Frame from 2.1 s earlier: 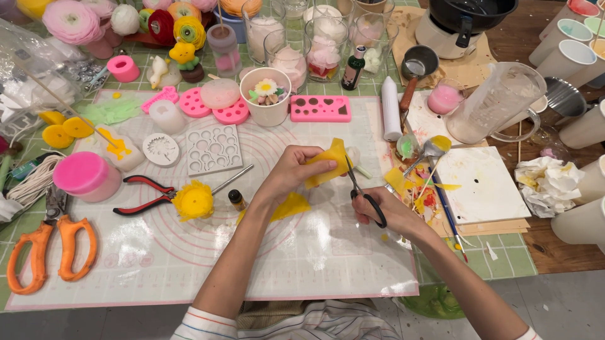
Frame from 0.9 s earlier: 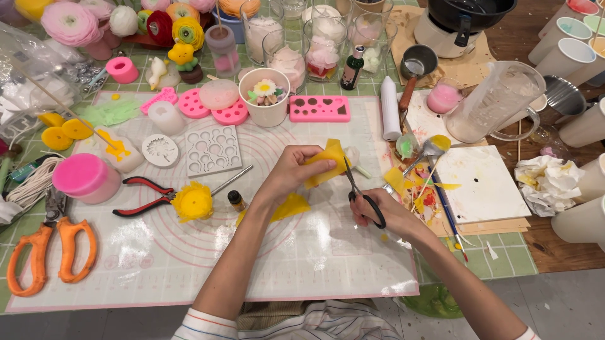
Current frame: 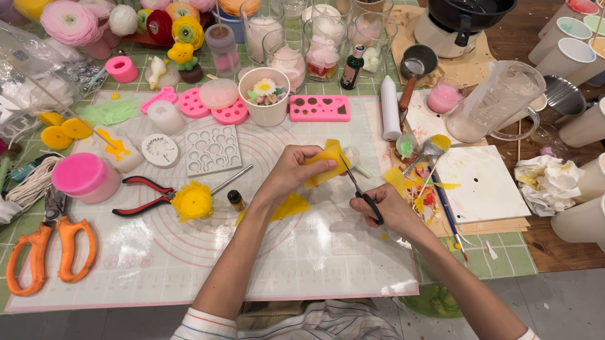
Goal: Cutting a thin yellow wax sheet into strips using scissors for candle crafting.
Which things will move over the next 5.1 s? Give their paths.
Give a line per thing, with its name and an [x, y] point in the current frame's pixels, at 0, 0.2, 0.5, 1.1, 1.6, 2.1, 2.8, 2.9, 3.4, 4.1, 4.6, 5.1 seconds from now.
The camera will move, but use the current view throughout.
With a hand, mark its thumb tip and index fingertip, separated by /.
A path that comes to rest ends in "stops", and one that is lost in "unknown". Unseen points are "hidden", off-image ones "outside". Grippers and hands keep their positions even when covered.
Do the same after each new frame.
black-handled scissors: [359, 191] [359, 192] [358, 192] [360, 192] [357, 193] [358, 191] [357, 192] [357, 192] [357, 192] [356, 191] [358, 193] [393, 187]
thin yellow wax sheet: [327, 161] [327, 159] [327, 161] [326, 162] [327, 160] [327, 160] [326, 160] [326, 161] [328, 159] [325, 170] [325, 166] [342, 163]
left hand: [333, 164]/[337, 165] [331, 161]/[336, 163] [332, 163]/[337, 164] [331, 164]/[336, 165] [330, 161]/[335, 163] [330, 162]/[334, 163] [330, 161]/[334, 164] [330, 161]/[333, 164] [331, 162]/[335, 164] [334, 162]/[341, 167] [334, 163]/[338, 166] [354, 163]/[352, 155]
right hand: [352, 202]/[369, 218] [357, 199]/[364, 218] [352, 200]/[362, 215] [350, 204]/[368, 220] [350, 201]/[361, 215] [350, 202]/[367, 219] [350, 201]/[366, 218] [349, 202]/[367, 219] [350, 202]/[365, 217] [340, 216]/[370, 209] [340, 221]/[368, 205] [373, 210]/[415, 181]

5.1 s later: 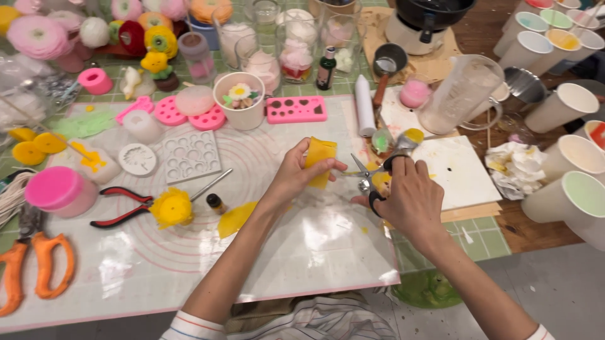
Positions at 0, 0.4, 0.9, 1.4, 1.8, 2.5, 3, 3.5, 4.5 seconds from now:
black-handled scissors: [372, 179] [410, 181] [451, 190] [452, 186] [465, 181] [436, 162] [343, 177] [344, 133] [367, 143]
thin yellow wax sheet: [320, 159] [364, 156] [403, 161] [404, 162] [388, 158] [336, 159] [304, 132] [303, 134] [313, 155]
left hand: [332, 158]/[330, 151] [382, 175]/[371, 153] [420, 179]/[410, 158] [420, 180]/[412, 159] [408, 175]/[397, 154] [332, 147]/[341, 142] [298, 132]/[303, 115] [291, 137]/[299, 122] [300, 168]/[309, 152]
right hand: [354, 203]/[392, 172] [397, 203]/[433, 178] [432, 214]/[480, 191] [440, 212]/[484, 176] [430, 191]/[452, 186] [420, 175]/[437, 180] [337, 191]/[340, 194] [332, 136]/[324, 150] [335, 148]/[345, 149]

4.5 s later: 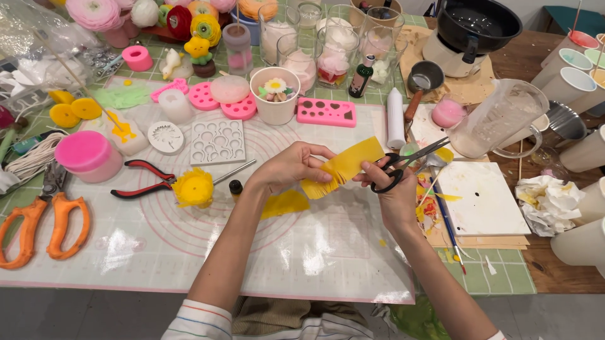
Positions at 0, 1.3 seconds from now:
black-handled scissors: [402, 163] [386, 177]
thin yellow wax sheet: [344, 167] [334, 184]
left hand: [329, 179]/[340, 164] [356, 162]/[356, 168]
right hand: [368, 164]/[378, 166] [351, 180]/[360, 187]

